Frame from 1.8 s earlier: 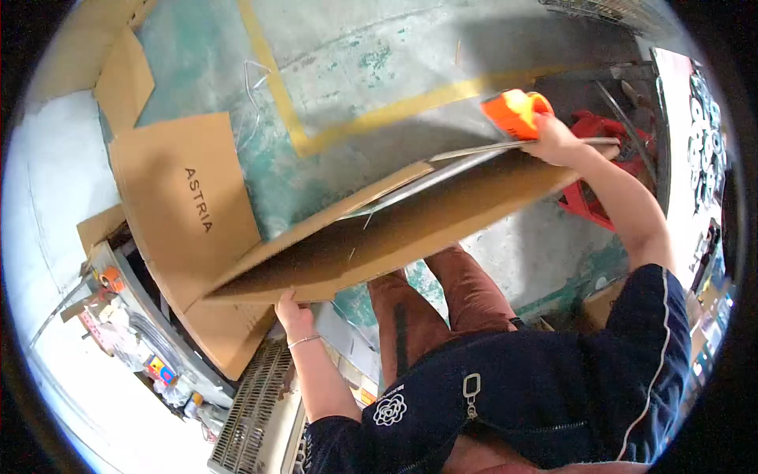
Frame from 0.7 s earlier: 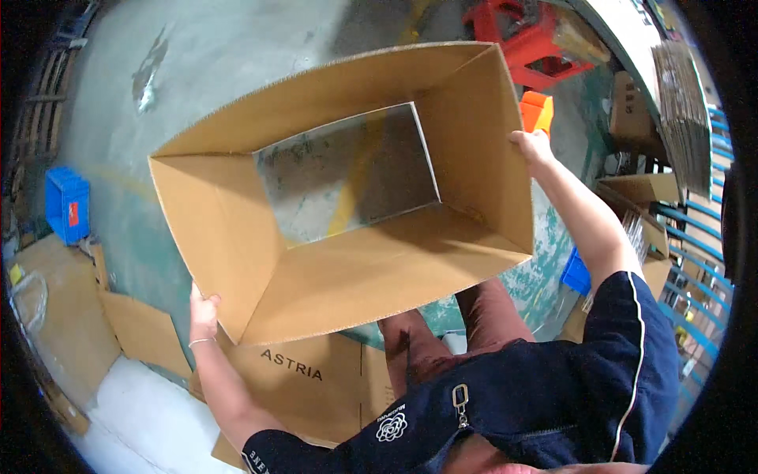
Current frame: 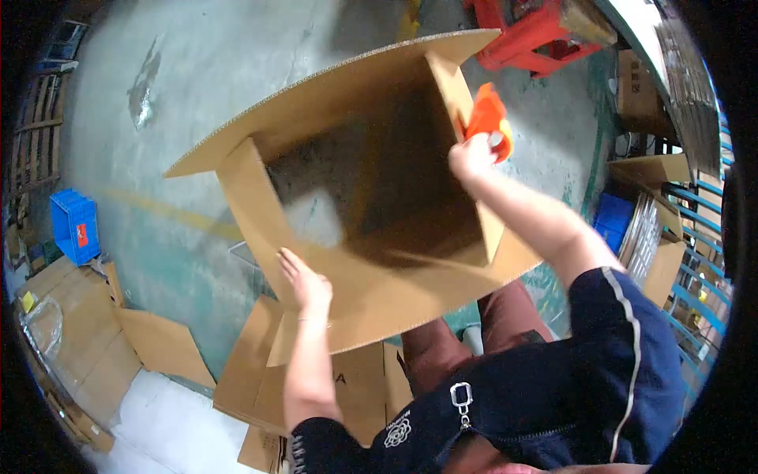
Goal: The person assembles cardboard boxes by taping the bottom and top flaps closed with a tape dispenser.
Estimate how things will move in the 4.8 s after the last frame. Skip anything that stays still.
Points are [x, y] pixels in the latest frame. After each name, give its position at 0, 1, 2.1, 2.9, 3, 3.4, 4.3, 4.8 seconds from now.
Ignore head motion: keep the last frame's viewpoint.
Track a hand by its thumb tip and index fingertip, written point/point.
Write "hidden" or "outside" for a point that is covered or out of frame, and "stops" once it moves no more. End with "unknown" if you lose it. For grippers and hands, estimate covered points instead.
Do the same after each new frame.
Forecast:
orange tape dispenser: [488, 123] [316, 228] [394, 139] [446, 178] [445, 178] [447, 176] [396, 192] [319, 220]
brown ASTRIA cardboard box: [361, 196] [362, 212] [363, 194] stops
left hand: [312, 279]/[278, 257] [375, 344]/[365, 318] [331, 233]/[302, 214] [401, 189]/[399, 182] [409, 180]/[415, 174] [417, 178]/[424, 173] [286, 230]/[287, 229] [231, 243]/[235, 246]
right hand: [438, 142]/[461, 139] [331, 233]/[311, 227] [404, 168]/[400, 154] [462, 192]/[456, 182] [462, 192]/[456, 182] [463, 192]/[455, 181] [399, 208]/[413, 193] [318, 236]/[342, 218]

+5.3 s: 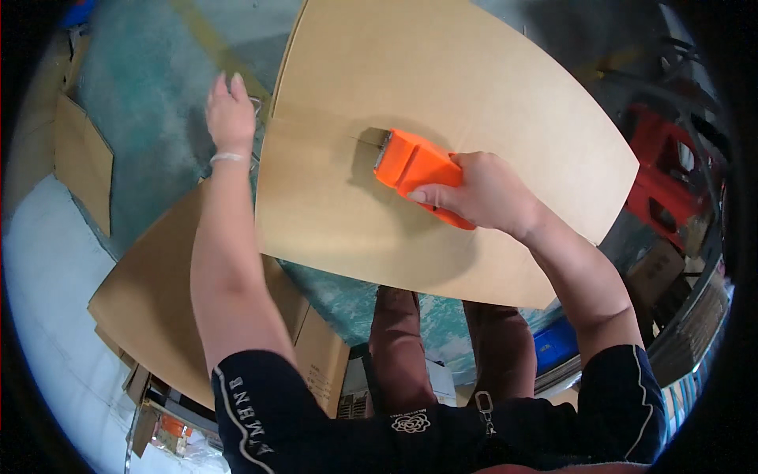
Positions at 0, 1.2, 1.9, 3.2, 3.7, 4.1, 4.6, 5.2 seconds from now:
orange tape dispenser: [420, 175] [581, 246] [571, 254] [532, 315] [529, 318] [499, 331] [490, 297] [476, 312]
brown ASTRIA cardboard box: [432, 154] [452, 177] [485, 170] [559, 225] [551, 225] [530, 210] [571, 259] [548, 200]
left hand: [257, 82]/[227, 70] [378, 207]/[414, 105] [570, 271]/[566, 234] [631, 113]/[627, 109] [621, 124]/[603, 101] [639, 126]/[609, 114] [516, 333]/[523, 333] [510, 283]/[515, 268]
right hand: [416, 201]/[452, 190] [586, 259]/[581, 250] [576, 256]/[562, 263] [531, 329]/[524, 325] [531, 329]/[521, 326] [498, 345]/[493, 342] [488, 306]/[482, 300] [477, 312]/[466, 319]

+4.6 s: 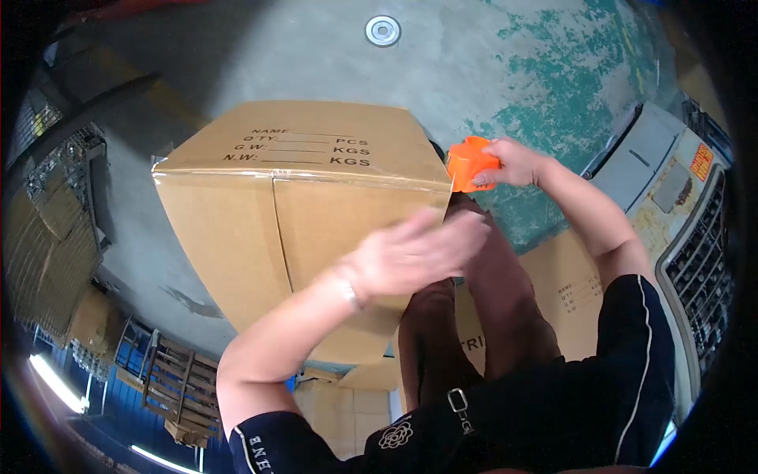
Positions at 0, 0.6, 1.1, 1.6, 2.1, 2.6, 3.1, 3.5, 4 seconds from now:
orange tape dispenser: [473, 165] [503, 174] [508, 167] [481, 73] [173, 193] [441, 246] [311, 265] [355, 281] [303, 251]
brown ASTRIA cardboard box: [306, 213] [283, 226] [312, 225] [279, 262] [292, 266] [305, 251] [292, 277] stops
left hand: [454, 263]/[471, 235] [442, 145]/[425, 123] [191, 139]/[187, 147] [523, 280]/[509, 233] [383, 316]/[382, 282] [278, 333]/[272, 342] [244, 286]/[258, 246] [242, 290]/[271, 267] [173, 272]/[182, 266]
right hand: [477, 185]/[482, 169] [494, 187]/[515, 183] [500, 178]/[495, 175] [473, 128]/[472, 93] [194, 207]/[189, 185] [442, 277]/[443, 253] [363, 332]/[343, 280] [420, 346]/[389, 291] [323, 309]/[360, 240]

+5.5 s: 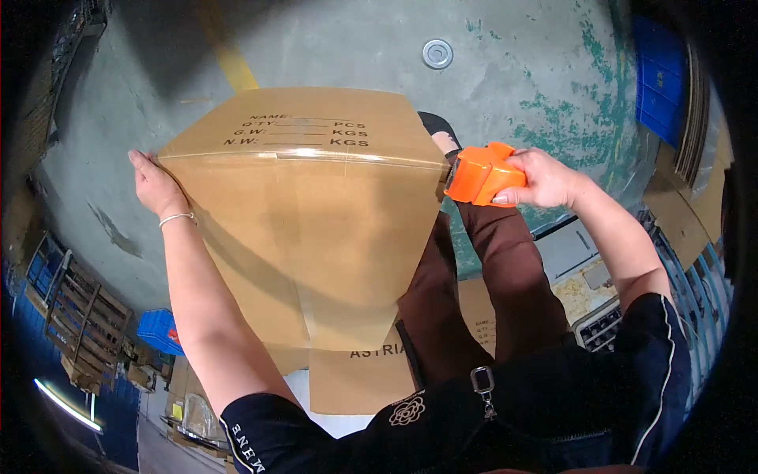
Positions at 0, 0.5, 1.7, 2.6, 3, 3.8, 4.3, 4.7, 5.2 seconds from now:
orange tape dispenser: [486, 175] [462, 148] [488, 132] [460, 182] [180, 407] [348, 250] [344, 330] [296, 439] [247, 333]
brown ASTRIA cardboard box: [308, 213] [302, 195] [315, 209] [286, 219] [137, 282] [129, 205] stops
brown ASTRIA cardboard box: [370, 373] [370, 373] [370, 373] [370, 373] [370, 373] [409, 346] [400, 343] [397, 312] [419, 232]
left hand: [134, 150]/[151, 151] [461, 207]/[463, 189] [194, 121]/[184, 139] [109, 270]/[119, 268] outside/[208, 473] [414, 380]/[413, 399] [409, 383]/[412, 384] [414, 386]/[413, 385] [447, 362]/[447, 360]
right hand: [499, 203]/[505, 182] [470, 171]/[473, 158] [459, 150]/[467, 134] [418, 205]/[416, 189] [224, 421]/[201, 399] [390, 266]/[372, 228] [384, 334]/[364, 317] [323, 433]/[309, 434] [301, 356]/[250, 316]

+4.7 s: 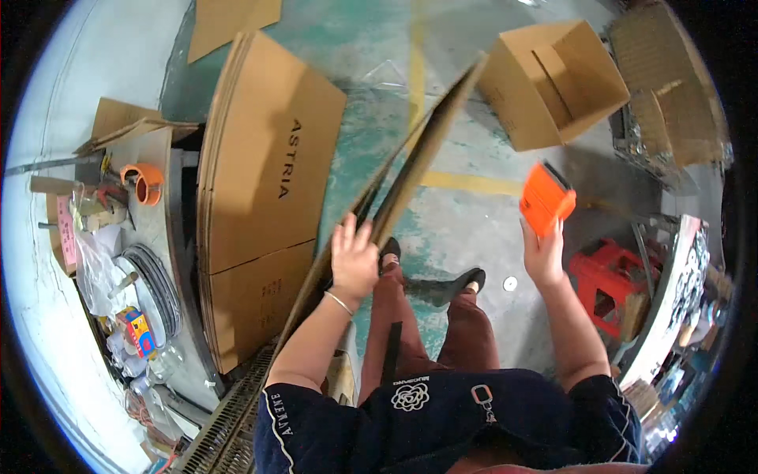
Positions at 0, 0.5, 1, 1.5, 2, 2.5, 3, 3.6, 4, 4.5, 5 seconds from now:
orange tape dispenser: [546, 199] [577, 243] [571, 291] [589, 309] [594, 347] [557, 349] [535, 290] [537, 289] [489, 200] [617, 234] [553, 265]
brown ASTRIA cardboard box: [373, 219] [493, 274] [502, 293] [506, 297] [526, 244] [489, 250] [467, 232] [479, 241] [491, 245] [510, 233] [486, 239]
left hand: [376, 255]/[369, 252] [515, 309]/[512, 308] [452, 274]/[443, 269] [395, 219]/[390, 216] [460, 153]/[476, 137] [455, 169]/[468, 154] [428, 226]/[455, 223] [422, 314]/[443, 281] [443, 301]/[451, 279] [491, 230]/[502, 214] [485, 226]/[499, 202]
right hand: [528, 221]/[531, 204] [575, 270]/[580, 254] [565, 314]/[569, 301] [578, 331]/[580, 322] [578, 348]/[580, 349] [543, 340]/[547, 342] [516, 288]/[525, 292] [517, 298]/[532, 289] [487, 221]/[488, 216] [622, 232]/[628, 233] [542, 281]/[547, 274]

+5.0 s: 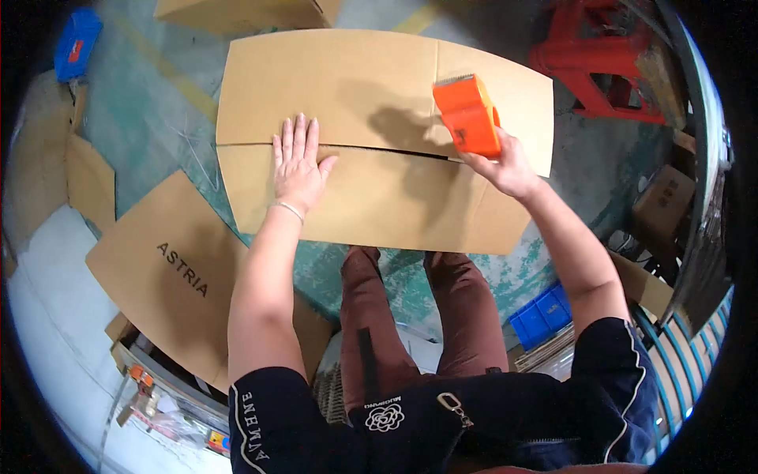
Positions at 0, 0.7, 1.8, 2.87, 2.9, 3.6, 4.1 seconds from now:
orange tape dispenser: [468, 116] [485, 173] [305, 153] [361, 160] [391, 164] [505, 177] [549, 197]
left hand: [332, 159]/[313, 121] [427, 158]/[421, 156] [191, 141]/[198, 143] [284, 180]/[269, 117] [281, 181]/[265, 118] [459, 204]/[452, 131] [441, 205]/[434, 127]
right hand: [469, 157]/[472, 135] [498, 200]/[493, 185] [303, 167]/[332, 160] [364, 170]/[393, 167] [388, 175]/[413, 170] [511, 191]/[519, 186] [556, 209]/[562, 206]

